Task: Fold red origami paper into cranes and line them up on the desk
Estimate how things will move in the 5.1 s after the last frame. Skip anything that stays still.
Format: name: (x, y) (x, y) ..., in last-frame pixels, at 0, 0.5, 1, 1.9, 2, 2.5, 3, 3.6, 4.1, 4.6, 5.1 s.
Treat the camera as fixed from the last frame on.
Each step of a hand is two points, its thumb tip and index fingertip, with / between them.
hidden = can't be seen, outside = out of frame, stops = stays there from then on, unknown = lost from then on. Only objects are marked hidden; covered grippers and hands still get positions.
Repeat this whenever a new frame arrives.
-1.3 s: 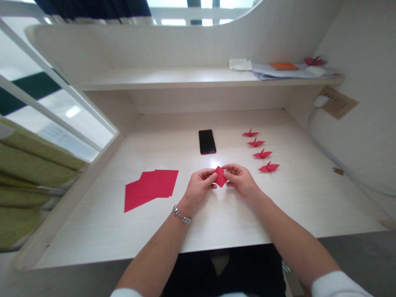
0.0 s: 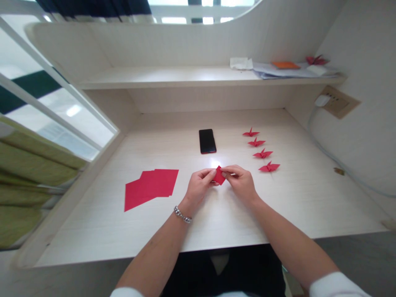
left hand: (218, 171)/(221, 172) (218, 172)/(220, 174) (219, 175)/(219, 172) (217, 173)/(216, 165) (217, 173)/(217, 167) (224, 182)/(220, 165) (222, 183)/(220, 167) (219, 175)/(221, 174) (220, 175)/(219, 172) (219, 173)/(219, 171) (217, 171)/(220, 169)
right hand: (224, 173)/(220, 170) (223, 175)/(222, 174) (220, 177)/(220, 174) (221, 176)/(222, 179) (220, 177)/(221, 180) (224, 171)/(222, 175) (227, 169)/(222, 176) (227, 171)/(226, 171) (224, 178)/(222, 175) (221, 183)/(221, 175) (223, 176)/(222, 176)

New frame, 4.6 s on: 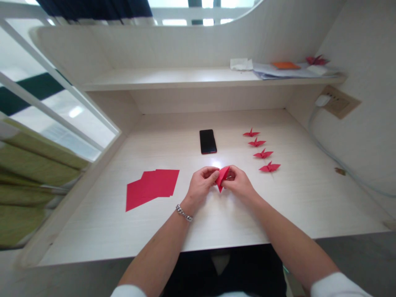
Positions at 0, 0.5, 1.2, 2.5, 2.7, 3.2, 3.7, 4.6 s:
right hand: (222, 183)/(222, 175) (224, 176)/(223, 176) (224, 173)/(220, 175) (221, 177)/(219, 175) (222, 176)/(220, 176) (223, 178)/(221, 178) (222, 174)/(220, 176) (221, 181)/(218, 179)

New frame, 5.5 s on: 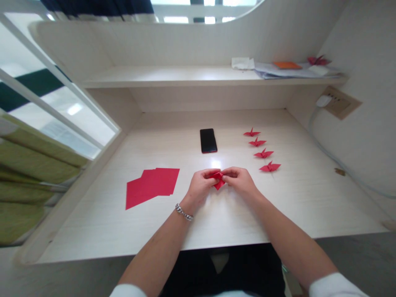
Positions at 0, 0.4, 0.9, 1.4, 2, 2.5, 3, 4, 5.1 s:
left hand: (223, 180)/(221, 171) (222, 181)/(222, 172) (223, 183)/(226, 181) (224, 179)/(226, 184) (226, 184)/(226, 188) (224, 181)/(225, 183) (221, 178)/(220, 166) (220, 178)/(223, 173) (224, 181)/(226, 177)

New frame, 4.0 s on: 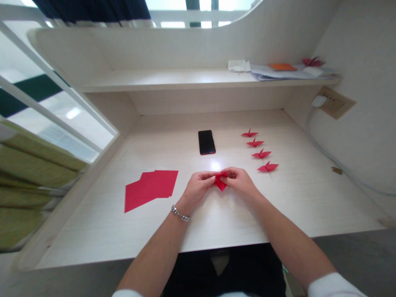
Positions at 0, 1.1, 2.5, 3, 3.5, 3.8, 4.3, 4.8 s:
right hand: (220, 179)/(219, 175) (223, 181)/(219, 177) (220, 178)/(218, 175) (220, 178)/(218, 179) (220, 181)/(218, 185) (221, 183)/(218, 186) (221, 185)/(218, 189) (220, 186)/(220, 191)

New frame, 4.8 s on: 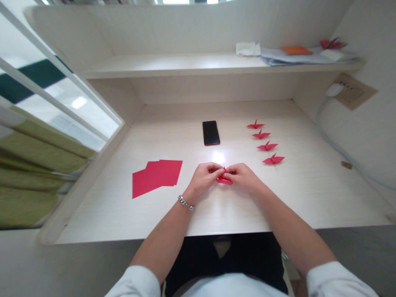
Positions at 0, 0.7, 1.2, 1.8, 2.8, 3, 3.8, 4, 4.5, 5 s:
right hand: (224, 176)/(223, 182) (223, 179)/(222, 182) (224, 179)/(224, 184) (223, 179)/(223, 183) (222, 178)/(224, 183) (222, 178)/(224, 184) (221, 179)/(222, 183) (223, 173)/(220, 176) (225, 169)/(221, 169) (225, 170)/(220, 168)

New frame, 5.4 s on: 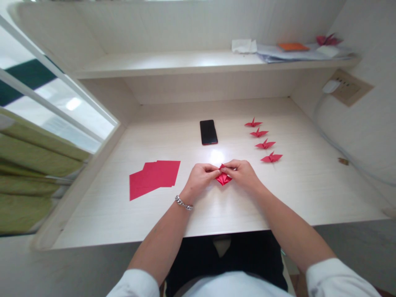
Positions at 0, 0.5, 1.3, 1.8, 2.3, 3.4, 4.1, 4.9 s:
partly folded red origami paper: (223, 177) (225, 179) (225, 179) (224, 183) (225, 174) (221, 171) (222, 165) (225, 172)
left hand: (223, 172)/(223, 173) (224, 173)/(222, 172) (221, 169)/(220, 169) (223, 170)/(221, 172) (221, 168)/(220, 169) (220, 168)/(220, 165) (223, 168)/(222, 164) (227, 173)/(227, 162)
right hand: (223, 170)/(219, 169) (221, 174)/(221, 178) (222, 175)/(222, 178) (221, 177)/(219, 180) (223, 169)/(221, 170) (225, 167)/(222, 164) (225, 165)/(227, 163) (224, 167)/(222, 163)

